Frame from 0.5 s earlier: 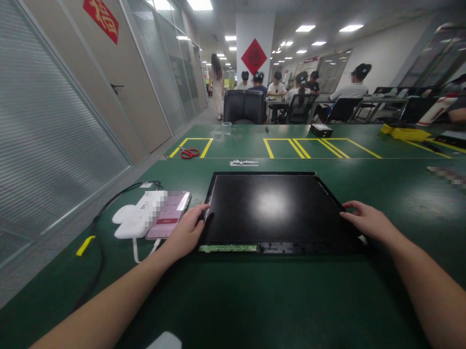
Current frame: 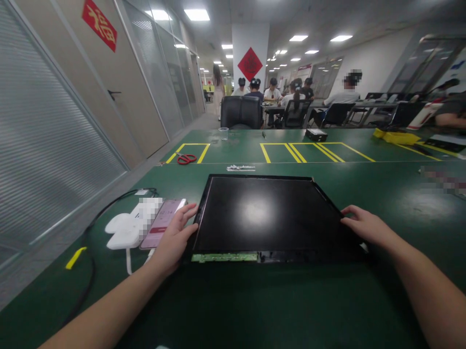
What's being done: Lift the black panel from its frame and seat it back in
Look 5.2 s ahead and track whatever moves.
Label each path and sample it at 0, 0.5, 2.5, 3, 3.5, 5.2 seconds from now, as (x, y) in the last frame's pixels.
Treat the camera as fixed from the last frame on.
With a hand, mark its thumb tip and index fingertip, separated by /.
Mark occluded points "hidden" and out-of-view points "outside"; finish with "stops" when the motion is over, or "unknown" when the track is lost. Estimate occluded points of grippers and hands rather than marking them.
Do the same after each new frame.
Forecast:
black flat display panel: (271, 210) (269, 212) (325, 185) (353, 188) (386, 191) (303, 199)
left hand: (201, 223)/(197, 205) (211, 221)/(205, 208) (210, 252)/(216, 215) (218, 281)/(228, 236) (214, 280)/(228, 236) (197, 217)/(213, 209)
right hand: (340, 218)/(340, 218) (343, 219)/(343, 219) (394, 211)/(402, 202) unknown

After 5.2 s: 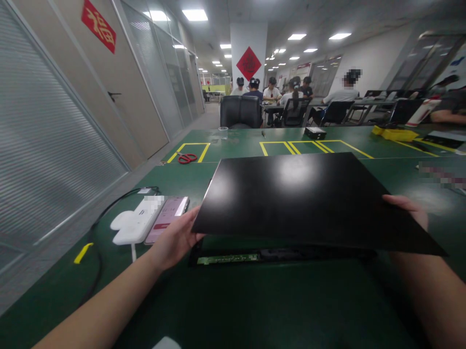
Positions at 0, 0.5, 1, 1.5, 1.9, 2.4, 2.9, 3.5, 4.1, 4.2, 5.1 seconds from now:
black flat display panel: (300, 194) (269, 194) (265, 202) (267, 205) (269, 206) (269, 207) (270, 208) (270, 207) (270, 210) stops
left hand: (198, 211)/(213, 205) (196, 213)/(201, 197) (200, 223)/(197, 204) (205, 226)/(200, 209) (213, 230)/(209, 211) (217, 230)/(214, 210) (216, 230)/(211, 201) (216, 232)/(212, 203) (212, 228)/(208, 212) (212, 226)/(209, 213) (208, 229)/(210, 212)

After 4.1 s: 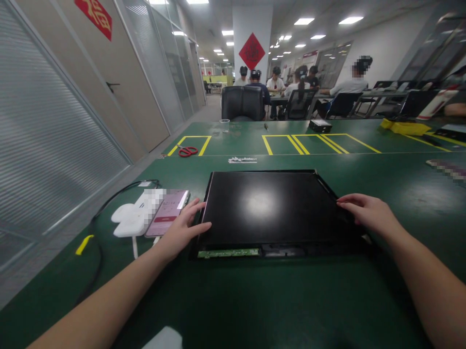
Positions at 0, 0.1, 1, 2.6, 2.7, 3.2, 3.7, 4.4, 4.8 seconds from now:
left hand: (213, 222)/(209, 206) (212, 220)/(209, 207) (208, 222)/(211, 206) (209, 232)/(214, 222) (209, 232)/(215, 222) (208, 230)/(215, 223) (208, 230)/(215, 223) stops

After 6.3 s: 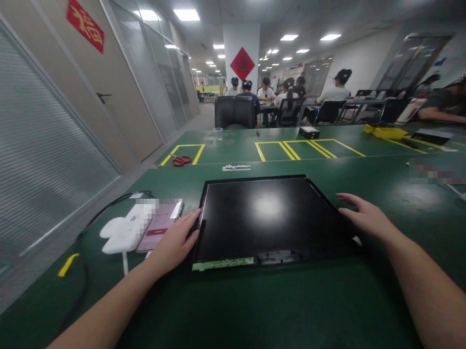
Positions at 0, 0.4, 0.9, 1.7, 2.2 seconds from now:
left hand: (199, 228)/(203, 211) (195, 234)/(207, 215) (199, 228)/(201, 208) (201, 216)/(205, 211) (202, 225)/(206, 205)
right hand: (339, 208)/(335, 198) (329, 210)/(326, 201) stops

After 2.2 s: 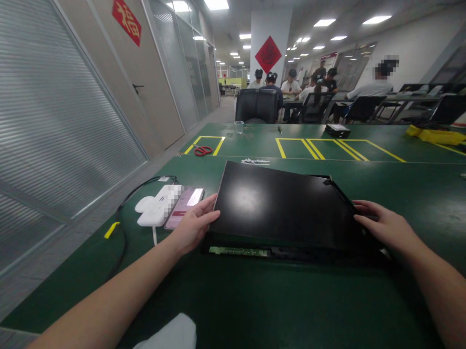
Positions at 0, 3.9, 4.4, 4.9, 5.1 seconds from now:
black flat display panel: (282, 205) (419, 196) (388, 179) (302, 194) (285, 196)
right hand: (353, 215)/(351, 205) (428, 221)/(445, 220) (431, 209)/(443, 204) unknown

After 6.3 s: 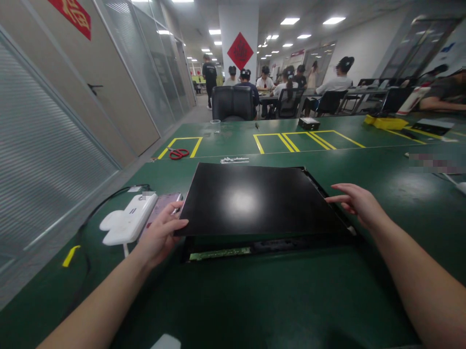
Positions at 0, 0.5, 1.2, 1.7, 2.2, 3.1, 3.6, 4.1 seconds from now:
left hand: (192, 221)/(186, 205) (200, 226)/(193, 209) (207, 231)/(200, 214) (207, 232)/(202, 208) (204, 226)/(202, 207) (204, 229)/(202, 214) (203, 233)/(201, 217) (197, 247)/(205, 231)
right hand: (333, 187)/(331, 187) (332, 190)/(332, 190) (331, 195)/(333, 194) (328, 198)/(326, 200) (328, 198)/(328, 201) (331, 194)/(330, 196) (328, 198)/(330, 200) (325, 199)/(325, 197)

